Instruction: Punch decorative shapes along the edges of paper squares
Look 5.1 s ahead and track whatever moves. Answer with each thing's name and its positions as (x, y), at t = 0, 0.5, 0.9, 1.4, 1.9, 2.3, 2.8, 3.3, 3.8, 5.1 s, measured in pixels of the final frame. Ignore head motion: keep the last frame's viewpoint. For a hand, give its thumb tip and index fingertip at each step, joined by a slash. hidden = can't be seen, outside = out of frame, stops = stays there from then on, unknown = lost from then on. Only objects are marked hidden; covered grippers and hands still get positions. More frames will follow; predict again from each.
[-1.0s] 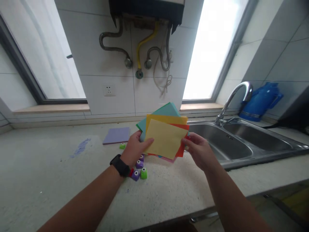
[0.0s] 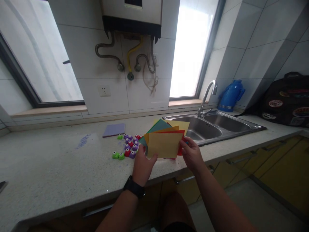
stack of multicolored paper squares: (164, 139) (163, 145) (163, 145) (165, 143) (164, 141) (164, 146) (164, 146) (164, 148) (166, 145) (117, 126)
pale yellow paper square: (164, 145) (163, 150) (162, 148) (164, 146) (164, 142) (164, 148) (164, 147) (164, 148) (166, 145) (116, 126)
left hand: (157, 153)/(150, 147) (156, 150)/(149, 143) (156, 147)/(150, 141) (158, 145)/(153, 138) (157, 146)/(152, 137) (159, 148)/(152, 139) (160, 150)/(151, 136) (159, 149)/(153, 141) (157, 151)/(157, 144) (97, 149)/(101, 149)
right hand: (181, 141)/(183, 139) (177, 144)/(176, 139) (175, 148)/(173, 146) (178, 144)/(175, 140) (176, 140)/(175, 134) (172, 142)/(173, 135) (171, 144)/(171, 136) (169, 146)/(170, 140) (170, 147)/(170, 143) (120, 120)/(122, 121)

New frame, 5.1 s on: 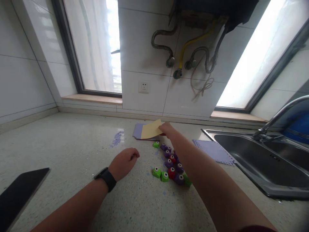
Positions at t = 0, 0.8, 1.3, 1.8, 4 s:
stack of plain lavender paper squares: (140, 132) (140, 132) (140, 132) (150, 140) hidden
left hand: (134, 157)/(138, 158) (136, 126)/(133, 125) (144, 121)/(143, 121) (146, 121)/(146, 121) (145, 115)/(145, 117)

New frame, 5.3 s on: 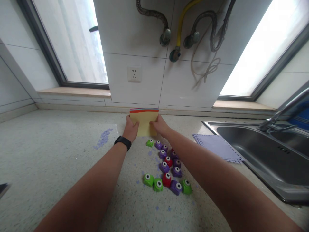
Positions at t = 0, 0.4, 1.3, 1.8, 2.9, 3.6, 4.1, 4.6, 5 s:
stack of multicolored paper squares: (144, 122) (145, 128) (147, 132) (157, 131) stops
pale yellow paper square: (144, 124) (145, 127) (163, 117) (191, 125) (167, 144) (160, 164) (134, 147) (135, 148) (149, 155)
bunch of colorful craft punches: (167, 168) (167, 168) (167, 168) (173, 160) (157, 163) (157, 157) (158, 153) stops
left hand: (139, 121)/(135, 116) (140, 122)/(138, 120) (140, 130)/(138, 127) outside/(199, 182) (160, 176)/(160, 148) (139, 175)/(144, 158) (137, 162)/(138, 162) (139, 163)/(139, 152) (129, 162)/(141, 158)

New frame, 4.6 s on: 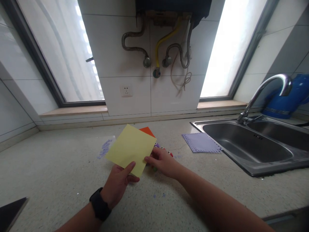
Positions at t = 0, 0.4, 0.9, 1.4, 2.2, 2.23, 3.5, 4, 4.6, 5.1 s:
pale yellow paper square: (132, 150) (143, 154) (137, 153) (128, 149) (123, 147) (123, 147) (154, 184) (153, 183) (133, 151) (131, 152)
purple craft punch: hidden hidden hidden hidden hidden hidden (168, 146) (170, 137) (161, 140) (160, 148)
left hand: (136, 161)/(136, 155) (128, 161)/(138, 158) (136, 165)/(137, 162) (130, 160)/(129, 158) (128, 159)/(126, 155) (128, 159)/(126, 154) (138, 183)/(146, 174) (137, 182)/(145, 172) (130, 161)/(131, 169) (132, 164)/(130, 169)
right hand: (145, 159)/(145, 158) (158, 147)/(157, 148) (164, 140)/(162, 142) (167, 153)/(168, 154) (167, 156)/(167, 153) (167, 155)/(167, 152) (166, 144)/(166, 146) (170, 134)/(169, 136) (161, 144)/(161, 137) (157, 157)/(160, 144)

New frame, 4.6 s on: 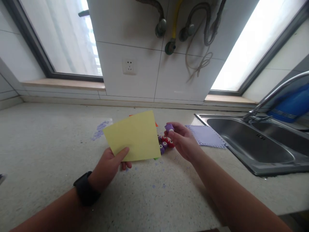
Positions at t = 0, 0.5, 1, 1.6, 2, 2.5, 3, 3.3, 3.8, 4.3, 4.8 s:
purple craft punch: (169, 128) (171, 137) (169, 140) (168, 140) (166, 139) (162, 144) (159, 150) (158, 151) stops
left hand: (130, 148)/(130, 156) (132, 150)/(129, 156) (134, 152)/(128, 166) (133, 153)/(128, 166) (133, 153)/(127, 166) (133, 152)/(129, 148) (132, 150)/(129, 148) (133, 150)/(130, 150) (132, 150)/(130, 151) stops
right hand: (169, 132)/(169, 125) (166, 148)/(172, 133) (164, 152)/(170, 135) (163, 152)/(168, 137) (163, 148)/(164, 136) (160, 146)/(158, 143) (158, 152)/(156, 152) (157, 153)/(156, 155) stops

